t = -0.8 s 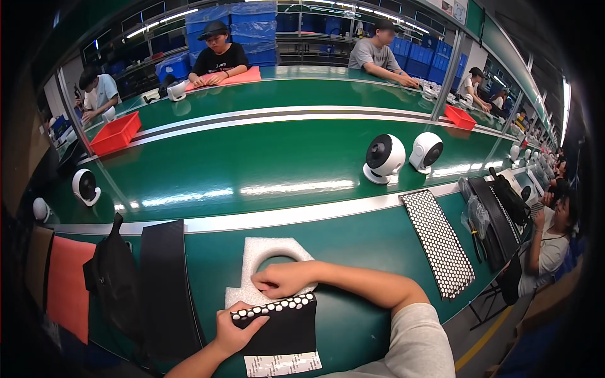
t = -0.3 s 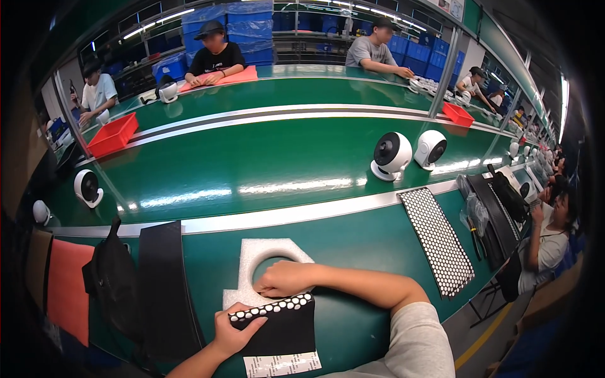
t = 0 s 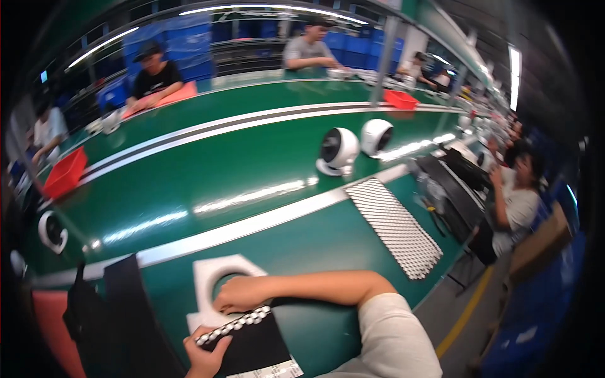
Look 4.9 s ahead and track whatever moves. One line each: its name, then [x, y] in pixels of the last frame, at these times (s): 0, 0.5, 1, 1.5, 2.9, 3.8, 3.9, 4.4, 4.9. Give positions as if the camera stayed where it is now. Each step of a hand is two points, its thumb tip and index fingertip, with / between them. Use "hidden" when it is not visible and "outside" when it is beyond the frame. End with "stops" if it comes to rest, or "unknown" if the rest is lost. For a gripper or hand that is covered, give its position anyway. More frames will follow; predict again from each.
white foam ring fixture: [227, 287] [229, 284] [230, 285] [230, 284] [236, 283] [235, 278] [236, 278] [236, 278] [245, 279]
left hand: [230, 342]/[215, 334] [233, 337]/[214, 328] [233, 337]/[216, 328] [233, 336]/[214, 326] [242, 334]/[233, 328] [243, 332]/[233, 326] [242, 333]/[232, 328] [243, 337]/[232, 330] [247, 338]/[234, 330]
right hand: [228, 314]/[232, 307] [228, 310]/[231, 297] [228, 309]/[232, 292] [229, 309]/[233, 296] [233, 307]/[239, 295] [239, 303]/[245, 296] [241, 302]/[246, 296] [239, 299]/[239, 295] [250, 301]/[248, 296]

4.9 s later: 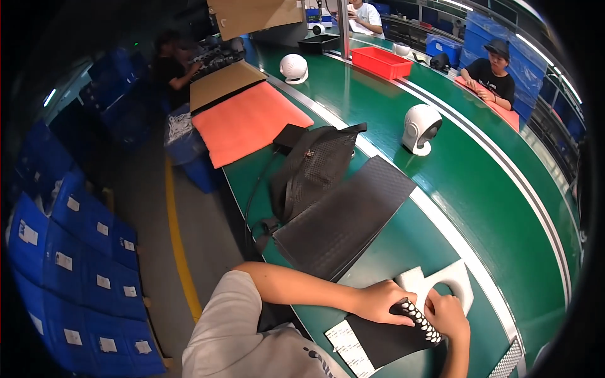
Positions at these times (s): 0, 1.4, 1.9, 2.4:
black sheet with white adhesive dots: [401, 331] [389, 325] [376, 322] [379, 322]
white foam ring fixture: [439, 291] [433, 291] [425, 292] [429, 293]
left hand: [407, 324]/[408, 310] [392, 319]/[398, 304] [374, 306]/[379, 297] [375, 312]/[376, 300]
right hand: [425, 306]/[429, 302] [414, 313]/[419, 311] [403, 308]/[404, 309] [457, 230]/[449, 235]

